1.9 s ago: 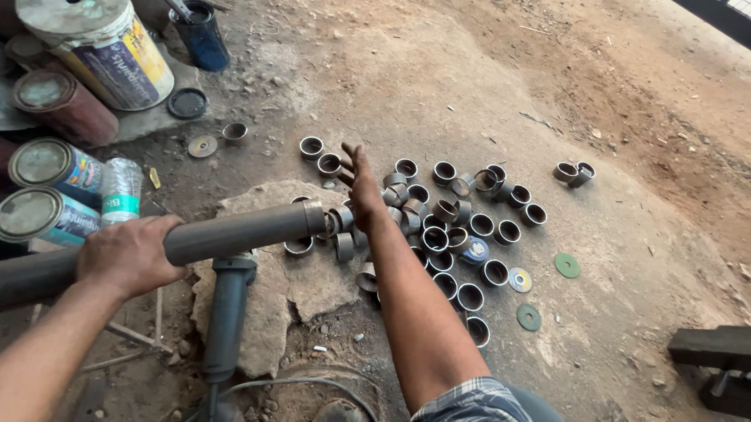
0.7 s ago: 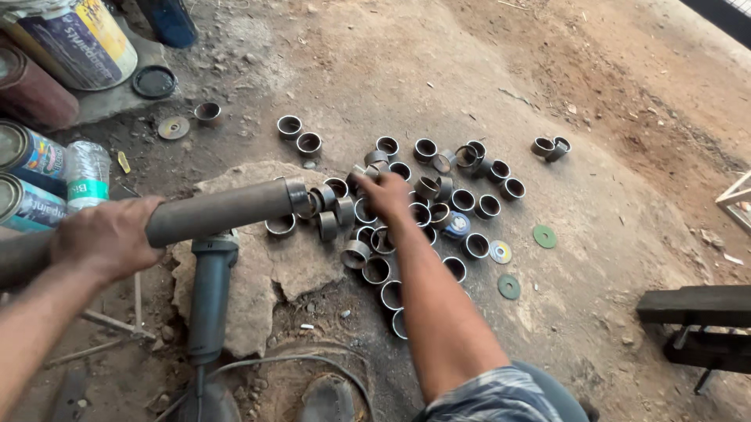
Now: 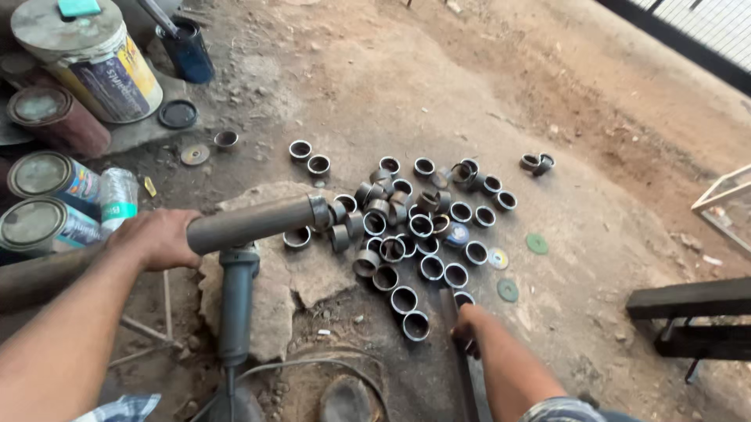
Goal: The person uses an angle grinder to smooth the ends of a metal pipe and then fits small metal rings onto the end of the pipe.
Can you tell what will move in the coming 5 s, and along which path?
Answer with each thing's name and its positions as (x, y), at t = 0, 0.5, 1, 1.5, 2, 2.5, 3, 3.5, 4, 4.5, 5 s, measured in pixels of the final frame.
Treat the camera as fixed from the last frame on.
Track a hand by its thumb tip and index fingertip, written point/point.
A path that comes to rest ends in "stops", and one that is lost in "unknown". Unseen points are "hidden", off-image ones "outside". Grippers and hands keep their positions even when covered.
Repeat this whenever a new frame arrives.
long metal pipe: (176, 239) (173, 242) (164, 242) (164, 245) (165, 248) (166, 247) (162, 249) (165, 250) (161, 250) (162, 250) (153, 248)
dark angle iron bar: (461, 358) (432, 204) (367, 256) (350, 258) (351, 268) (349, 259) (352, 259) (353, 268) (354, 273) (357, 279) (365, 298)
right hand: (443, 335)/(450, 343) (424, 191)/(410, 204) (354, 232)/(365, 207) (342, 240)/(339, 223) (340, 243)/(337, 228) (342, 239)/(339, 225) (341, 235)/(336, 221) (342, 239)/(336, 225) (340, 243)/(336, 231) (339, 252)/(335, 242) (367, 303)/(355, 264)

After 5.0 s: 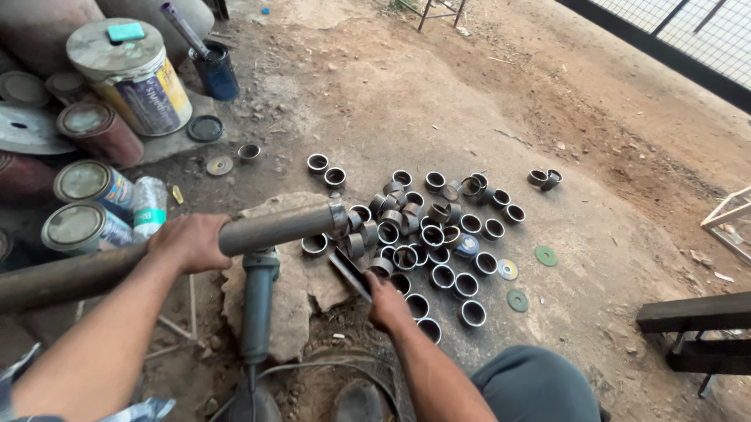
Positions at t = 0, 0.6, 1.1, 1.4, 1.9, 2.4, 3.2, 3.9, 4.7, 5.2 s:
long metal pipe: (185, 247) (174, 256) (196, 249) (216, 247) (218, 246) (222, 244) (223, 244) (219, 247) (202, 255) (180, 267)
small white chalk piece: (338, 335) (338, 335) hidden hidden hidden hidden (366, 220) (374, 213) (387, 215) hidden
left hand: (229, 263)/(229, 224) (227, 268)/(230, 226) (228, 269)/(230, 229) (226, 272)/(232, 225) (224, 270)/(228, 227) (233, 268)/(232, 225) (234, 268)/(235, 228) (233, 269)/(237, 227) (240, 271)/(242, 230) (237, 275)/(238, 237)
right hand: (379, 308)/(368, 271) (358, 325)/(353, 319) (350, 337)/(350, 339) (344, 340)/(345, 341) (332, 350)/(323, 339) (329, 251)/(320, 247) (370, 222)/(366, 217) (384, 216)/(379, 201) (403, 214)/(399, 211) (353, 208)/(355, 205)

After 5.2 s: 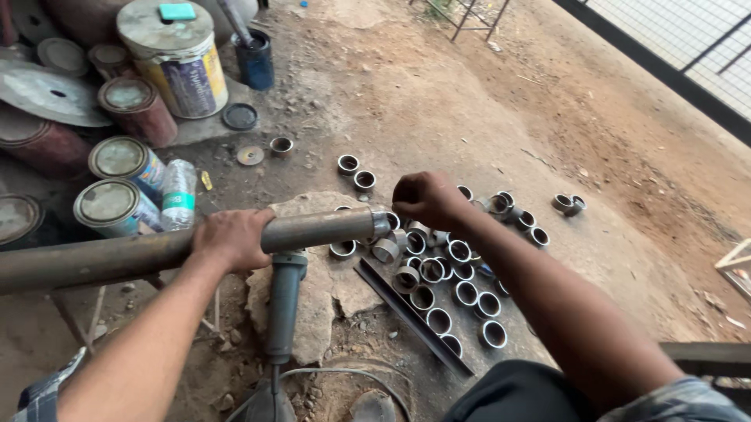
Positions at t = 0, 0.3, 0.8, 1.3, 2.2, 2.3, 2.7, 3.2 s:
left hand: (267, 259)/(270, 221) (269, 261)/(272, 222) (273, 264)/(274, 226) (271, 251)/(286, 220) (260, 245)/(276, 221) (257, 244)/(275, 222) (263, 241)/(278, 214) (249, 247)/(267, 225)
right hand: (394, 206)/(395, 204) (385, 202)/(383, 198) (378, 202)/(374, 201) (377, 203)/(376, 206) (374, 201)/(377, 205) (374, 200)/(377, 205) (372, 201)/(374, 203) (369, 204)/(372, 208)

